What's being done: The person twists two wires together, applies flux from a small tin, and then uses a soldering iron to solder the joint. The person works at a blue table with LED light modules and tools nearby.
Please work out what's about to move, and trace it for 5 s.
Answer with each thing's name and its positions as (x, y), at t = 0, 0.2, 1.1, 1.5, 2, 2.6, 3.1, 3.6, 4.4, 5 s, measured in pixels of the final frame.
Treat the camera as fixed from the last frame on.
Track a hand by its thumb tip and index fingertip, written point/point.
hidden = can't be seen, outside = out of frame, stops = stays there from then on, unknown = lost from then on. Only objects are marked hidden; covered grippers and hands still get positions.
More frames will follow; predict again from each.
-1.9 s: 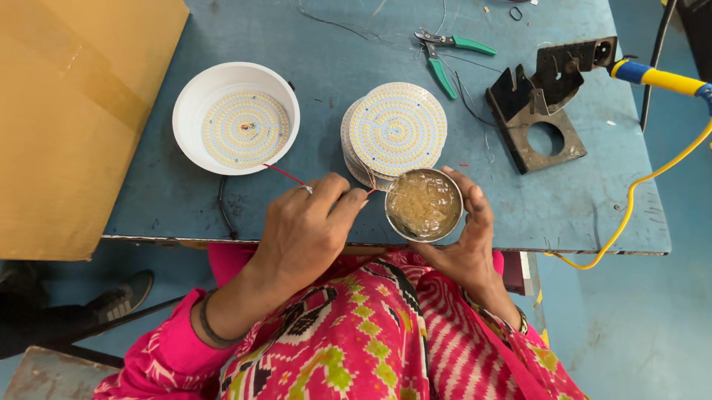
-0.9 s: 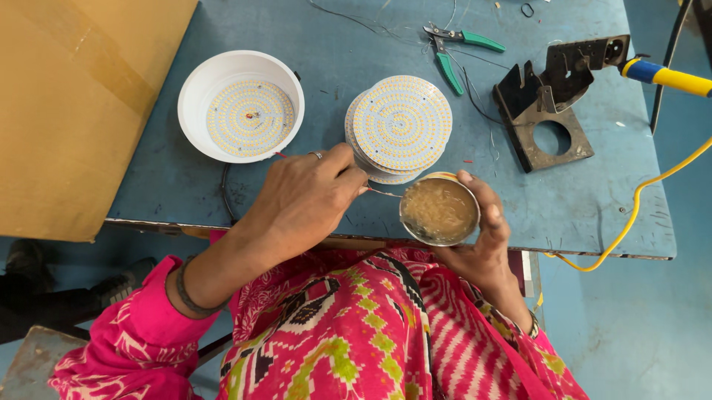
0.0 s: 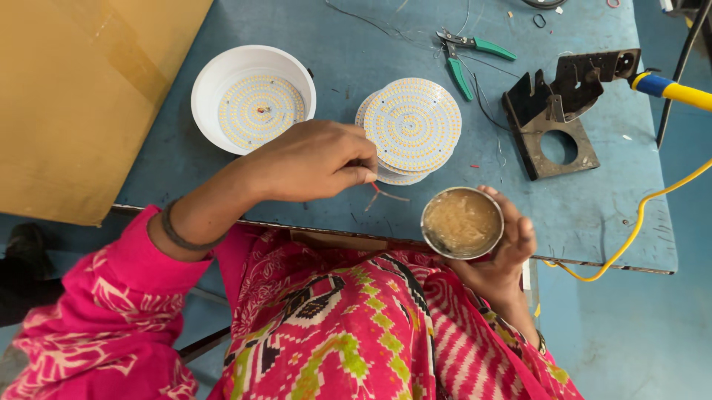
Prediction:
small round flux tin: (462, 223) (465, 221) (427, 215) (461, 207) (448, 213) (492, 191) (459, 188) (452, 188) stops
red wire with twisted bare ends: (374, 187) (346, 187) (356, 196) (381, 160) (405, 138) (388, 147) (393, 220) (410, 233) (406, 242) (420, 245)
left hand: (369, 179)/(362, 176) (375, 165)/(375, 165) (387, 167)/(377, 172) (390, 153)/(388, 156) (404, 179)/(402, 168) (390, 195)/(389, 185) (389, 175)/(391, 181) (406, 198)/(407, 201) (445, 181)/(431, 181) (446, 188)/(430, 192)
right hand: (435, 249)/(525, 222) (438, 249)/(536, 211) (418, 229)/(464, 227) (438, 241)/(533, 179) (443, 246)/(502, 159) (480, 232)/(560, 148) (431, 223)/(530, 161) (426, 212)/(513, 176) stops

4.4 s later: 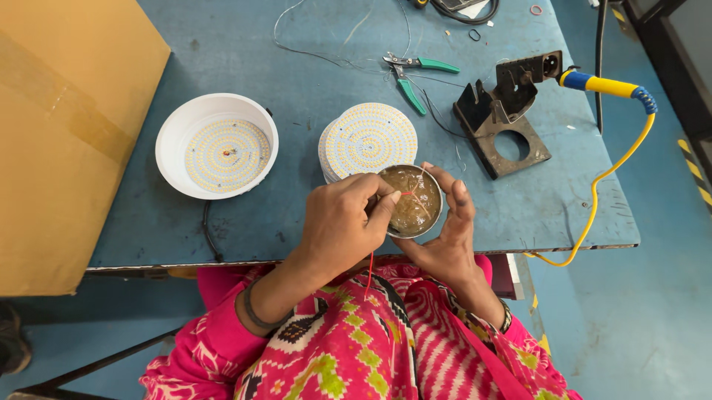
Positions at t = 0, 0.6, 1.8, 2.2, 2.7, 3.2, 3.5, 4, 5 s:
small round flux tin: (407, 201) (392, 201) (379, 200) (383, 201) (384, 202) (382, 205) (380, 205) (381, 206) (380, 216)
red wire with twisted bare ends: (372, 256) (387, 256) (382, 265) (379, 264) (373, 248) (364, 264) (413, 198) (355, 260) (352, 223)
left hand: (397, 193)/(385, 196) (402, 200)/(388, 205) (405, 204)/(391, 203) (404, 198)/(387, 201) (395, 183)/(384, 182) (404, 195)/(393, 189) (400, 198)/(390, 195) (392, 182)/(383, 181) (363, 174)/(355, 175)
right hand: (391, 227)/(459, 182) (390, 226)/(458, 179) (388, 227)/(458, 178) (391, 226)/(460, 177) (390, 227)/(464, 177) (389, 230)/(463, 178) (388, 231)/(462, 178) (390, 230)/(462, 177) (399, 240)/(471, 187)

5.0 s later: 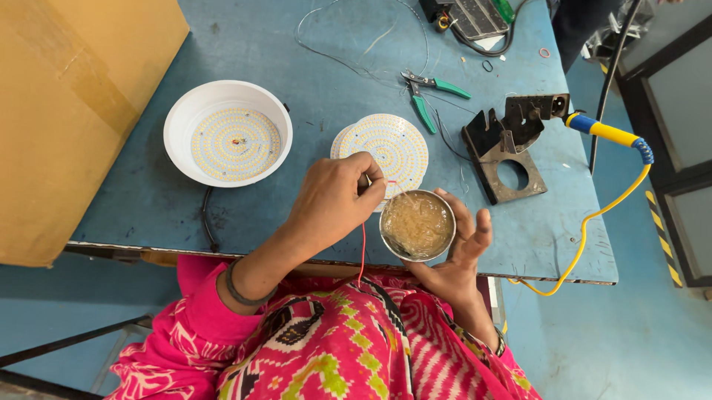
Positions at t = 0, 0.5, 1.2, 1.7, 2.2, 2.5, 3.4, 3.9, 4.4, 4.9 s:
small round flux tin: (417, 226) (455, 217) (467, 203) stops
red wire with twisted bare ends: (364, 230) (344, 236) (408, 203) (346, 236) (341, 251) (338, 255) (334, 255) (341, 252) (334, 249) (292, 247)
left hand: (381, 183)/(373, 184) (374, 182)/(366, 178) (389, 199)/(390, 199) (391, 187)/(390, 193) (384, 231)/(385, 239) (384, 236)/(385, 241) (386, 240)/(385, 248) (380, 230)/(384, 236) (371, 223)/(375, 231) (318, 215)/(328, 211)
right hand: (402, 252)/(484, 208) (433, 244)/(517, 199) (431, 220)/(431, 215) (449, 211)/(450, 210) (429, 217)/(431, 210) (416, 231)/(419, 221) (412, 239)/(419, 230) (414, 223)/(408, 213) (487, 196)/(480, 191) (581, 149)/(589, 145)

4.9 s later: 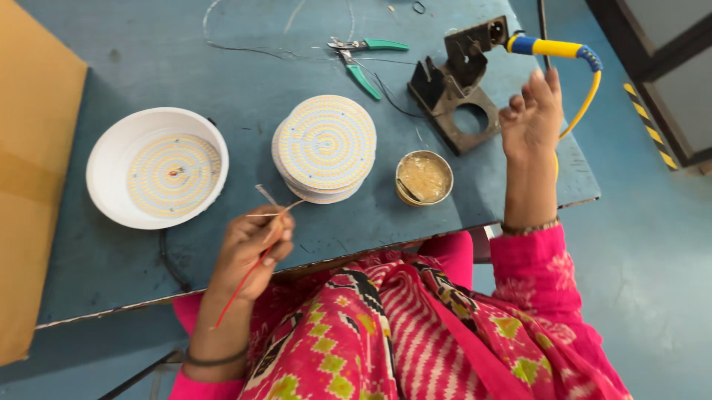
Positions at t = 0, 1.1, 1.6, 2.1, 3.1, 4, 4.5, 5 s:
red wire with twisted bare ends: (256, 264) (279, 267) (343, 255) (342, 234) (325, 273) (330, 261) (319, 266) (331, 266)
blue and yellow soldering iron: (535, 47) hidden (574, 163) (493, 194) (497, 138) (429, 139) (440, 186) (447, 202)
stack of round LED boards: (326, 144) (326, 144) (326, 144) (318, 126) (301, 112) stops
thin silver solder wire: (417, 133) (417, 133) hidden hidden hidden hidden (410, 159) (409, 173)
left hand: (274, 223)/(285, 216) (295, 222)/(302, 225) (362, 212)/(364, 211) (356, 189)/(357, 189) (340, 232)/(349, 224) (345, 216)/(349, 216) (330, 222)/(337, 217) (342, 224)/(343, 225)
right hand: (539, 75)/(548, 67) (588, 28)/(584, 40) (615, 182)/(607, 157) (498, 218)/(512, 196) (495, 154)/(498, 145) (430, 166)/(423, 156) (423, 221)/(429, 198) (423, 237)/(439, 220)

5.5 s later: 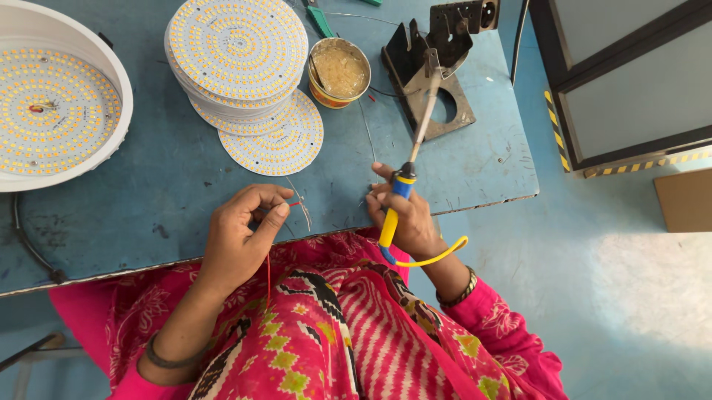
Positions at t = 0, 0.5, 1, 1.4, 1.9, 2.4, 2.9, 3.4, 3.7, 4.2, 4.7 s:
red wire with twisted bare ends: (268, 256) (267, 252) (267, 251) (267, 252) (268, 253) (270, 254) (285, 243) (338, 241) stops
blue and yellow soldering iron: (402, 187) (419, 175) (469, 228) (469, 207) (467, 201) (469, 199) (491, 222) (502, 234) (506, 230) stops
left hand: (285, 205)/(283, 207) (283, 203)/(281, 204) (281, 202)/(279, 203) (281, 202)/(281, 204) (283, 203)/(284, 204) (285, 205)/(284, 204) (304, 185)/(302, 191) (368, 187)/(366, 192) stops
right hand: (366, 200)/(383, 196) (369, 197)/(398, 183) (488, 250)/(476, 219) (487, 209)/(476, 205) (483, 201)/(474, 197) (482, 197)/(474, 193) (509, 215)/(495, 225) (527, 230)/(504, 225) (533, 227)/(508, 222) (530, 223)/(505, 214) (528, 222)/(505, 214)

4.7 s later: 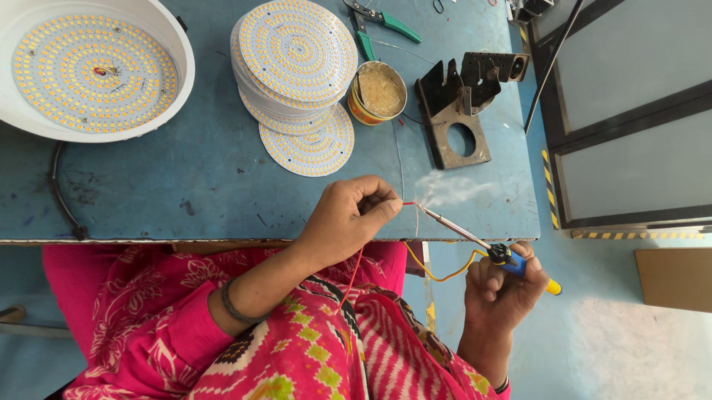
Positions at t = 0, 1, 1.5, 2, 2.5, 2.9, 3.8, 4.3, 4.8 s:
red wire with twisted bare ends: (360, 252) (360, 245) (363, 240) (361, 234) (350, 251) stops
blue and yellow soldering iron: (512, 262) (510, 267) (507, 266) (505, 267) (515, 267) (483, 289) (462, 279) (463, 281) (463, 286)
left hand: (397, 203)/(393, 207) (395, 195)/(390, 200) (396, 189)/(391, 195) (392, 184)/(388, 188) (379, 190)/(370, 189) (379, 192)/(366, 199) stops
right hand: (535, 262)/(515, 251) (533, 267)/(514, 259) (532, 267)/(513, 257) (529, 269)/(511, 260) (546, 273)/(525, 267) (505, 310)/(500, 289) (472, 300)/(477, 280) stops

